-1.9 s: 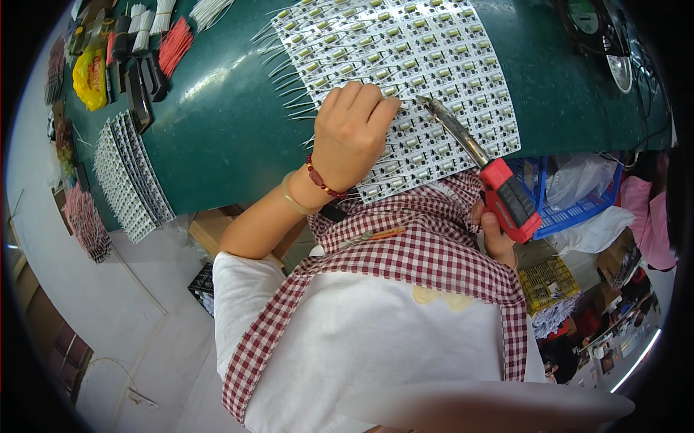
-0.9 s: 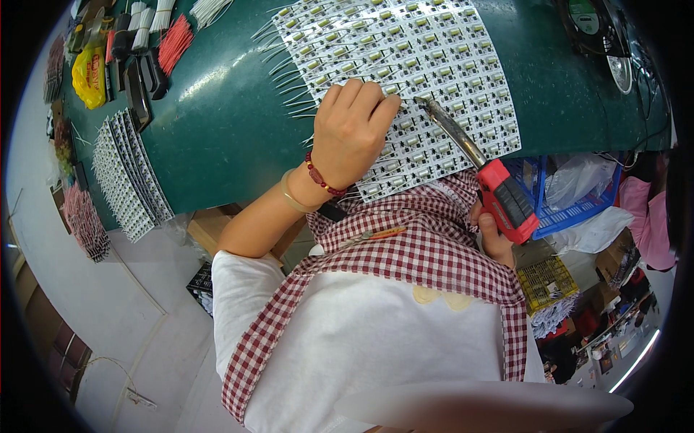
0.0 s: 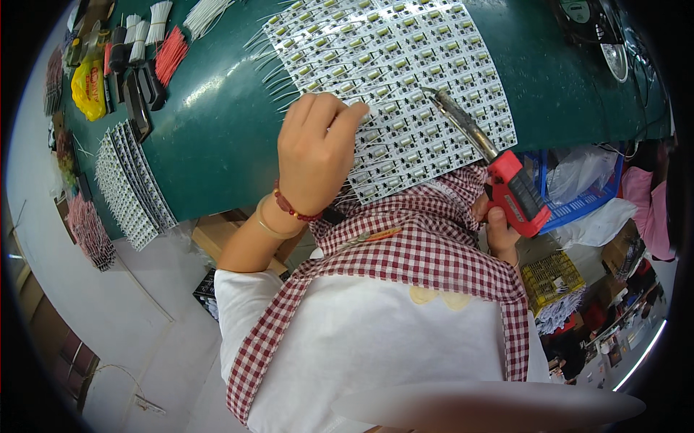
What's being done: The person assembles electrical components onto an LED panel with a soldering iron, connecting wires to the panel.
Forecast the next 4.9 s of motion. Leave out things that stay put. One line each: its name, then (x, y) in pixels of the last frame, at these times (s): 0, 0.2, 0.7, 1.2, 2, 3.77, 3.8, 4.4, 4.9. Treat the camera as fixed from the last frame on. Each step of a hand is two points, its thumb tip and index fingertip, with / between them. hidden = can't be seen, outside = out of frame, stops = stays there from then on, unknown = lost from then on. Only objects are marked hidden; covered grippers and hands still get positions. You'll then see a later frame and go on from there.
red and black soldering gun: (506, 170) (507, 172) (459, 94) (448, 112) (432, 94) (400, 98) (399, 98) (405, 103) (400, 111)
left hand: (349, 119)/(362, 109) (385, 136)/(406, 125) (417, 137)/(412, 146) (410, 146)/(409, 147) (401, 133)/(398, 134) (386, 142)/(376, 146) (384, 141)/(377, 145) (388, 150)/(382, 149) (381, 151)/(378, 148)
right hand: (485, 210)/(477, 203) (485, 213)/(480, 203) (437, 163)/(449, 134) (434, 165)/(456, 130) (420, 160)/(442, 118) (403, 163)/(420, 123) (404, 163)/(419, 123) (408, 162)/(428, 127) (404, 176)/(425, 133)

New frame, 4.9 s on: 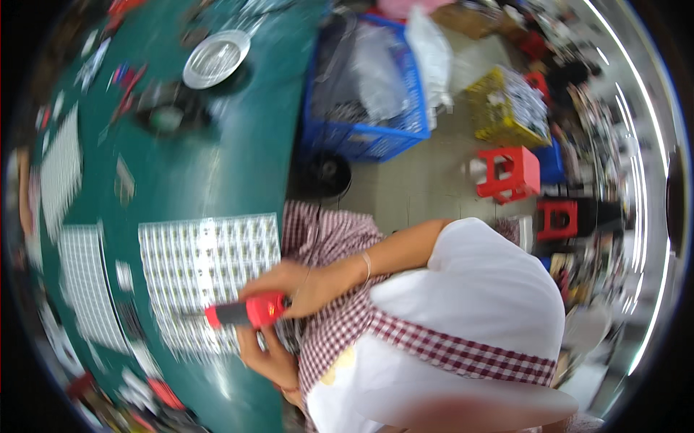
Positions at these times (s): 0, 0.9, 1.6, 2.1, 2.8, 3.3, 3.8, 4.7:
red and black soldering gun: (221, 315) (317, 231) (324, 223) (324, 226) (334, 228) stops
left hand: (261, 320)/(260, 320) (251, 314)/(239, 299) (251, 309)/(239, 296) (251, 311)/(239, 298) (251, 309)/(239, 296) (252, 306)/(240, 295) (252, 305)/(239, 294) (262, 314)/(250, 298)
right hand: (269, 324)/(243, 300) (342, 255)/(341, 252) (346, 257)/(343, 246) (345, 257)/(347, 248) (353, 258)/(354, 249) stops

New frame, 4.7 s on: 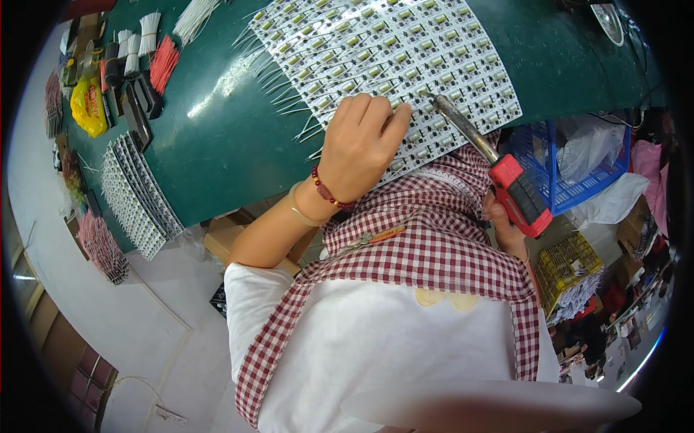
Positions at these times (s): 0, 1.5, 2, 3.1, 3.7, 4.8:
red and black soldering gun: (506, 174) (508, 177) (504, 181) (500, 189) (515, 188) (509, 193)
left hand: (387, 129)/(409, 109) (398, 123)/(411, 107) (396, 121)/(409, 107) (398, 128)/(411, 109) (395, 129)/(406, 110) (402, 137)/(418, 120)
right hand: (488, 205)/(486, 198) (481, 208)/(486, 197) (481, 212)/(484, 203) (478, 219)/(483, 211) (488, 218)/(489, 211) (484, 222)/(486, 214)

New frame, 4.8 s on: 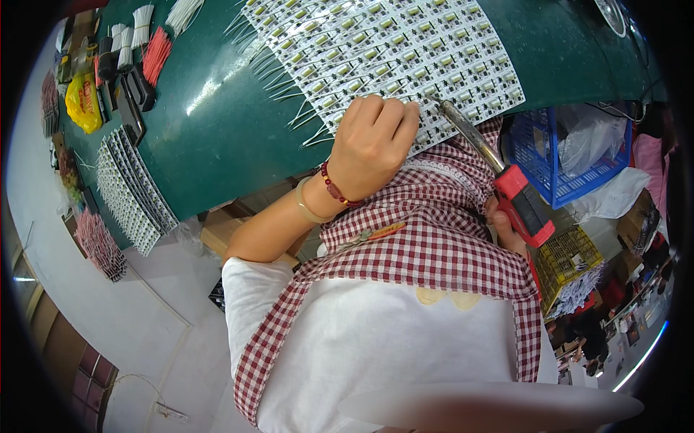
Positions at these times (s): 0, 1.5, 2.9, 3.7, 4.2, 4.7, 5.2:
red and black soldering gun: (511, 184) (506, 194) (512, 197) (511, 194) (511, 196) (510, 202) (508, 204)
left hand: (401, 125)/(417, 107) (407, 133)/(419, 113) (411, 137)/(425, 123) (413, 139)/(417, 124) (404, 131)/(420, 124) stops
right hand: (486, 214)/(487, 205) (483, 221)/(488, 212) (486, 221)/(489, 215) (488, 220)/(490, 213) (488, 220)/(491, 214) stops

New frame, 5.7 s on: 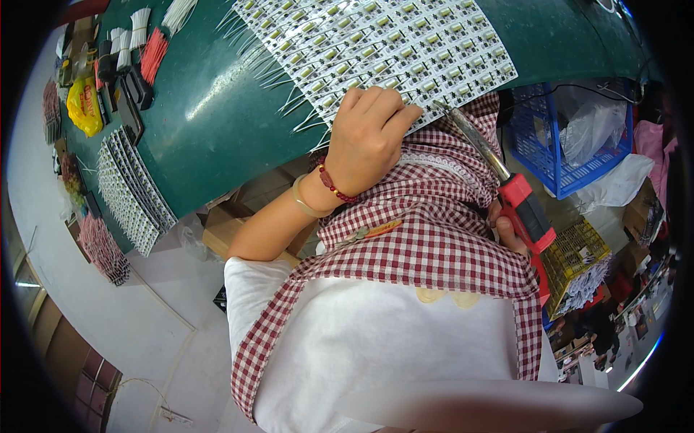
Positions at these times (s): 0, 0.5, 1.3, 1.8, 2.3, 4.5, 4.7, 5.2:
red and black soldering gun: (516, 193) (549, 173) (584, 108) (584, 92) (590, 92) (486, 83) (504, 97) (525, 164)
small bunch of short white wires: hidden hidden outside outside outside (450, 134) (442, 138) (418, 119)
left hand: (400, 117)/(416, 113) (364, 122)/(384, 113) outside outside outside (440, 138)/(438, 133) (426, 141)/(430, 133) (405, 138)/(424, 120)
right hand: (487, 215)/(491, 209) (528, 202)/(522, 166) (578, 145)/(559, 110) (579, 130)/(555, 93) (585, 132)/(563, 93) (455, 141)/(461, 127) (466, 149)/(469, 137) (512, 196)/(509, 184)

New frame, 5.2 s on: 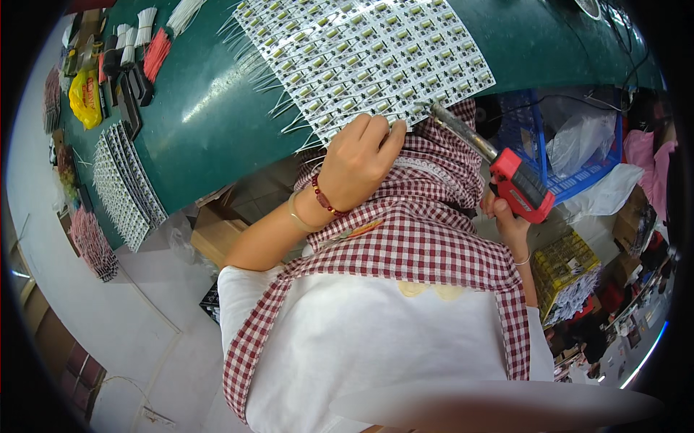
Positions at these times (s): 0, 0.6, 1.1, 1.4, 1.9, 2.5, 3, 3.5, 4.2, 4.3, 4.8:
red and black soldering gun: (506, 169) (499, 185) (493, 183) (516, 186) (546, 134) (524, 61) (487, 74) (514, 28) outside outside outside
white LED circuit panel: (362, 45) (362, 45) (362, 45) (362, 45) (362, 45) (358, 52) (318, 60) (307, 57) stops
small bunch of short white wires: (399, 123) (403, 122) (400, 119) (402, 120) (396, 118) (366, 102) (309, 125) (272, 39) outside stops
left hand: (386, 142)/(404, 124) (388, 143)/(405, 124) (387, 140)/(403, 122) (388, 141)/(404, 123) (385, 140)/(401, 124) (353, 104)/(357, 96) (302, 128)/(301, 121) (268, 51)/(263, 42) (259, 1)/outside stops
right hand: (493, 200)/(490, 189) (478, 209)/(483, 203) (475, 208)/(483, 198) (494, 208)/(495, 196) (531, 172)/(521, 136) (504, 96)/(510, 59) (470, 119)/(465, 74) (526, 94)/(489, 52) outside outside/(365, 2) outside/(362, 10)

